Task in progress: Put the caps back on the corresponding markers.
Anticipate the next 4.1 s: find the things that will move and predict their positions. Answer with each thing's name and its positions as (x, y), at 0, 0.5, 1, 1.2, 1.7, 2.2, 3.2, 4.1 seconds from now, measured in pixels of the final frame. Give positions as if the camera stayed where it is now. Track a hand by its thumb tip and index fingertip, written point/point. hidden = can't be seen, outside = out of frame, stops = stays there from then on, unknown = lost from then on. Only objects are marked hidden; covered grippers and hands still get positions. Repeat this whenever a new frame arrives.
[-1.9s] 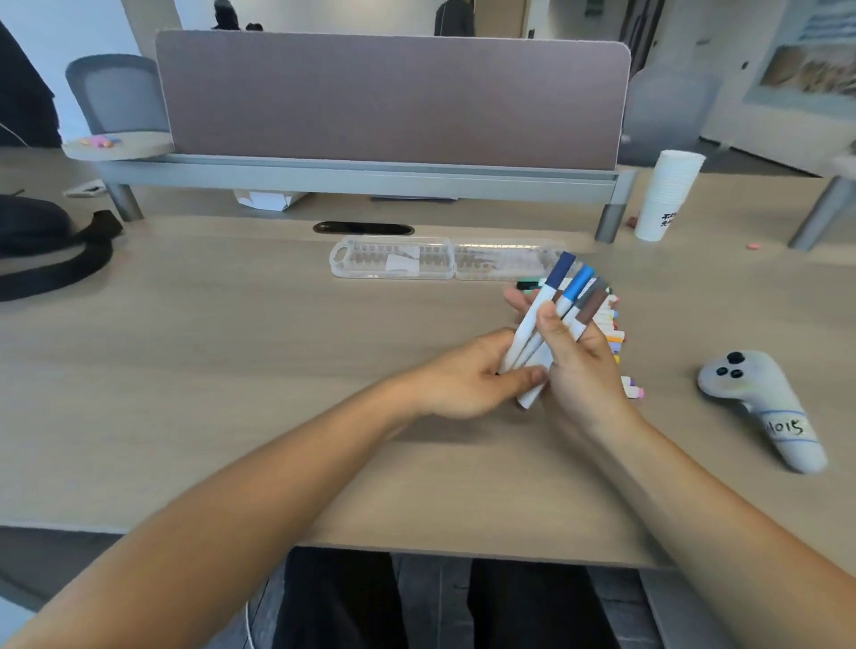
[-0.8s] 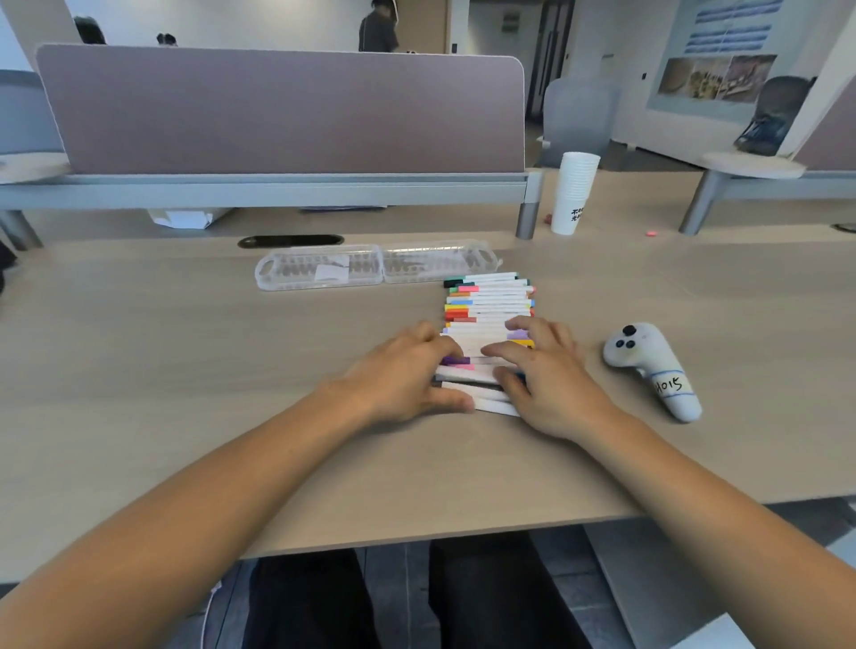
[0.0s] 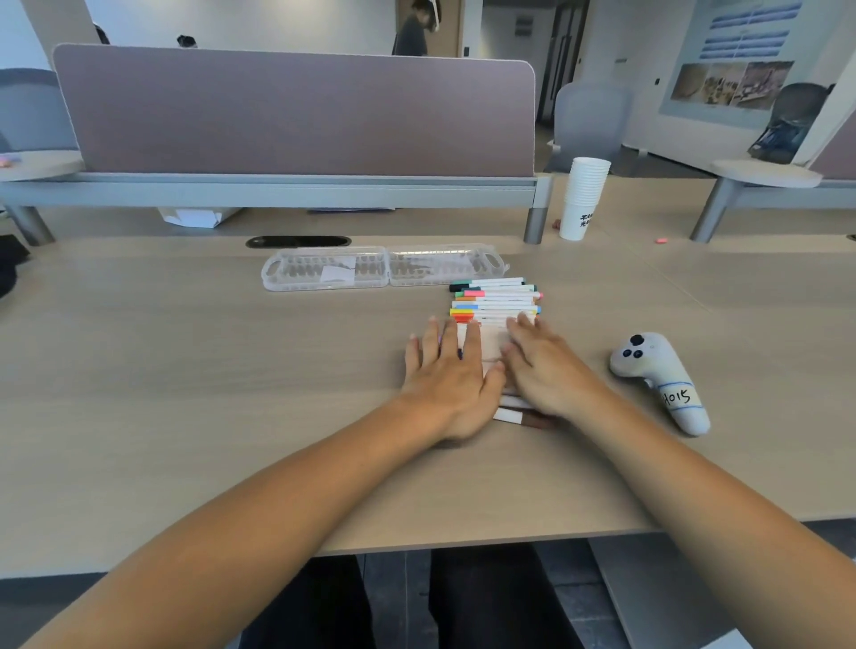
set of assorted colored markers: (492, 321) (504, 325) (490, 328) (474, 331) (468, 329) (468, 331) (397, 353) (393, 341)
bunch of blue, gray and brown markers: (512, 408) (526, 409) (506, 412) (467, 405) (448, 398) (439, 395) (323, 347) (308, 330)
bunch of yellow, lavender and orange markers: (507, 340) (518, 338) (512, 347) (494, 347) (487, 345) (487, 347) (399, 359) (377, 350)
white marker with black cap: (487, 286) (463, 286) (461, 287) (458, 289) (457, 286) (460, 290) (444, 312) (449, 309)
left hand: (493, 359)/(470, 318) (547, 360)/(496, 317) (526, 367)/(498, 326) (486, 358)/(483, 326) (475, 360)/(475, 325) (464, 356)/(475, 326) (390, 367)/(375, 322) (396, 384)/(381, 322)
right hand: (506, 343)/(508, 321) (467, 275)/(483, 255) (460, 293)/(483, 274) (455, 297)/(479, 271) (447, 293)/(484, 274) (444, 295)/(488, 289) (421, 336)/(443, 310) (398, 367)/(402, 316)

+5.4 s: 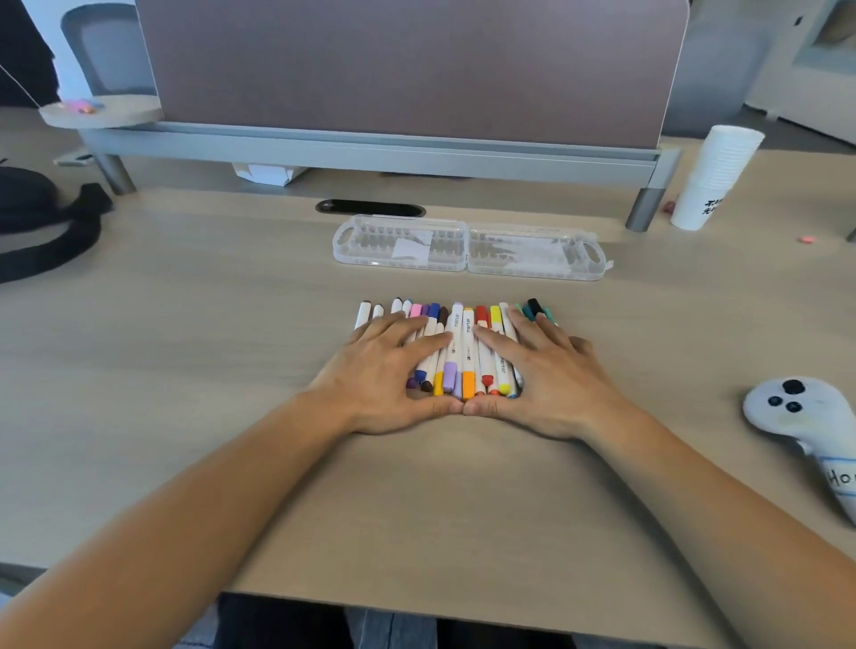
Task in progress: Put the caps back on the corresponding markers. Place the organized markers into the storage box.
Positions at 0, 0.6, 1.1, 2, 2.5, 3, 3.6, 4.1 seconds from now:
clear plastic storage box: (468, 249) (468, 249) (468, 249) (467, 246) (449, 254) (445, 479) (456, 439) (456, 411)
set of assorted colored markers: (468, 348) (466, 338) (472, 339) (471, 327) stops
bunch of blue, gray and brown markers: (379, 316) (371, 305) (363, 308) (362, 315) stops
bunch of yellow, lavender and orange markers: (455, 353) (450, 339) (446, 343) (443, 330) stops
white marker with black cap: (539, 310) (528, 300) (569, 309) (571, 341) stops
left hand: (458, 401)/(446, 327) (449, 379)/(452, 323) (448, 387)/(466, 329) (388, 263)/(407, 257) (383, 269)/(367, 258) (374, 562)/(320, 534) (395, 507)/(407, 408) (402, 469)/(409, 384)
right hand: (465, 402)/(479, 318) (456, 378)/(468, 312) (466, 369)/(467, 316) (513, 268)/(508, 274) (508, 285)/(521, 278) (534, 589)/(557, 595) (511, 481)/(509, 418) (507, 453)/(504, 400)

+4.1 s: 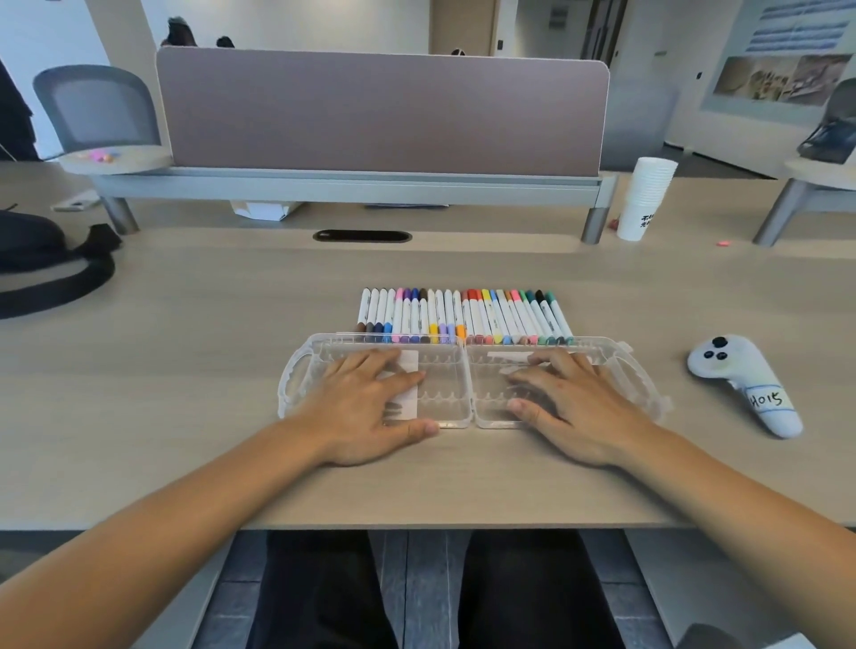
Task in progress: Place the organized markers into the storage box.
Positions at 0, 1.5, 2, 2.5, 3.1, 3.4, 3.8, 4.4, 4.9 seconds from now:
bunch of yellow, lavender and orange markers: (445, 314) (445, 314) (445, 314) (445, 310) (443, 295) (441, 257) (454, 230) (477, 254) (444, 281)
left hand: (434, 422)/(425, 366) (390, 277)/(381, 271) (513, 398)/(513, 364) (500, 387)/(505, 359) (499, 386)/(505, 357) (456, 277)/(480, 317) (429, 237)/(477, 251) (470, 269)/(490, 275) (462, 277)/(471, 288)
right hand: (516, 400)/(504, 373) (428, 273)/(434, 293) (425, 276)/(435, 294) (425, 271)/(436, 286) (425, 254)/(437, 271) (449, 207)/(456, 226) (479, 203)/(475, 226) (466, 261)/(476, 280) (464, 232)/(454, 228)

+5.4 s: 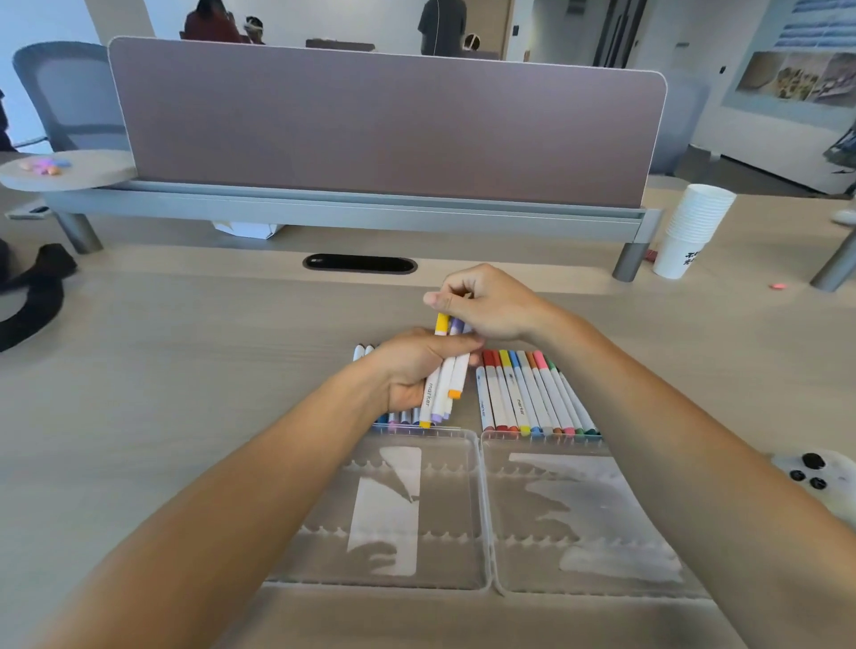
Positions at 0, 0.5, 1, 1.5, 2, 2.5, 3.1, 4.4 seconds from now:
bunch of blue, gray and brown markers: (364, 353) (364, 353) (364, 353) (364, 353) (364, 353) (306, 373) (302, 378) (206, 312)
bunch of yellow, lavender and orange markers: (447, 371) (459, 363) (456, 380) (453, 393) (436, 397) stops
left hand: (482, 346)/(483, 350) (468, 369)/(465, 341) (448, 385)/(456, 369) (346, 354)/(365, 334) (351, 372)/(342, 336) (389, 398)/(330, 323) (387, 393)/(336, 333) (352, 338)/(351, 345)
right hand: (424, 295)/(443, 322) (434, 315)/(454, 330) (431, 327)/(452, 347) (439, 344)/(431, 345) (403, 328)/(394, 344) (352, 325)/(361, 347) (348, 325)/(358, 349) (340, 243)/(351, 279)

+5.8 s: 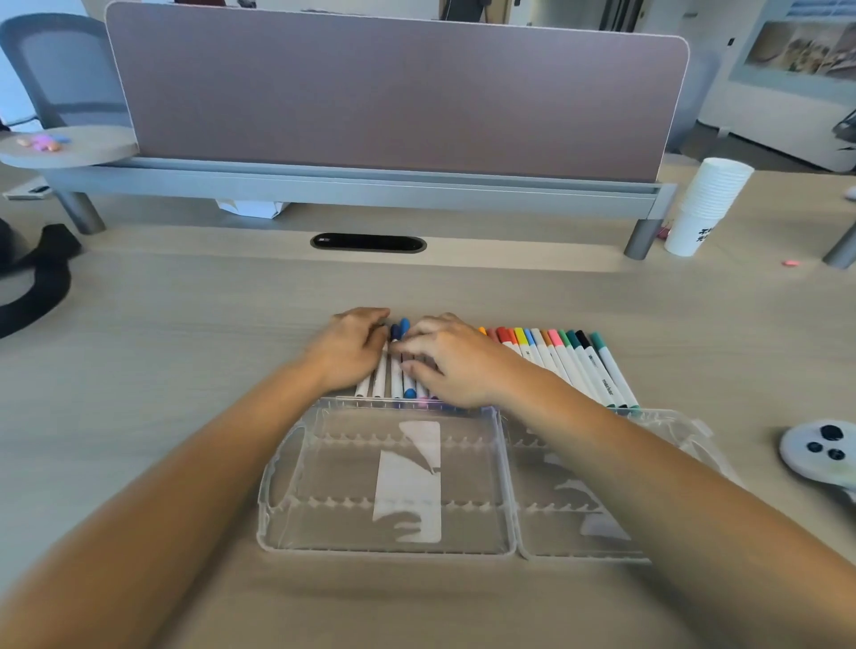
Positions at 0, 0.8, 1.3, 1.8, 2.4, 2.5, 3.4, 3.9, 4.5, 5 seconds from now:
clear plastic storage box: (507, 478) (507, 478) (487, 457) (469, 420) (486, 403) stops
set of assorted colored markers: (524, 356) (478, 361) (487, 354) (478, 333) (481, 333) stops
bunch of blue, gray and brown markers: (385, 365) (397, 363) (396, 355) (392, 331) (378, 322) (398, 313) (403, 307) (406, 301) (392, 319) (392, 319)
bunch of yellow, lavender and orange markers: (461, 371) (461, 371) (476, 356) (467, 329) (468, 329) (468, 327) (469, 323) stops
white marker with black cap: (601, 369) (601, 369) (579, 334) (570, 313) (573, 312) (574, 312) (569, 303) (565, 300) (578, 308) (578, 308)
left hand: (382, 327)/(388, 307) (435, 399)/(417, 343) (424, 394)/(407, 323) (415, 363)/(403, 306) (466, 361)/(448, 307) (460, 360)/(428, 298) (463, 352)/(432, 298) (468, 349)/(441, 298) (454, 281)/(461, 266) (497, 280)/(497, 273)
right hand: (405, 359)/(393, 357) (473, 387)/(461, 352) (531, 394)/(554, 337) (514, 363)/(526, 314) (521, 352)/(526, 309) (521, 355)/(524, 313) (526, 353)/(532, 308) (531, 346)/(537, 306) (516, 350)/(515, 337) (512, 365)/(511, 352)

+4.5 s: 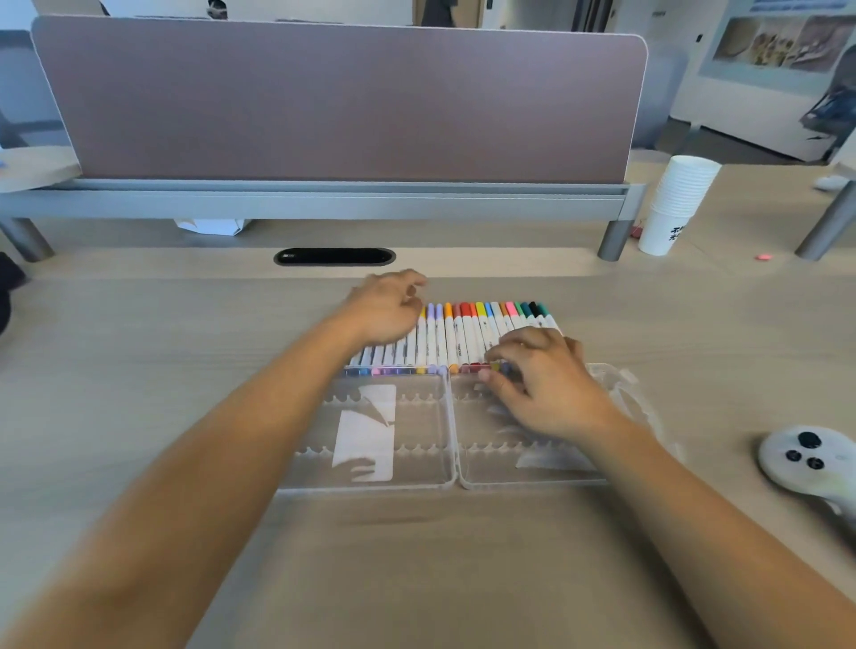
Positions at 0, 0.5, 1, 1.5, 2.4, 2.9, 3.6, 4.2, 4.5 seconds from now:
white marker with black cap: (539, 318) (539, 318) (552, 334) (557, 317) (256, 428) (268, 436) (275, 430) stops
left hand: (418, 296)/(426, 279) (465, 292)/(466, 283) (537, 304)/(527, 308) (541, 273)/(539, 272) (295, 357)/(295, 356) (295, 371)/(297, 369) (319, 328)/(306, 340) (362, 284)/(360, 297) (363, 297)/(370, 308)
right hand: (483, 367)/(484, 353) (480, 383)/(481, 368) (546, 367)/(560, 353) (546, 366)/(553, 354) (295, 438)/(265, 433) (300, 446)/(270, 443) (325, 410)/(296, 407) (381, 421)/(362, 414) (383, 419)/(365, 416)

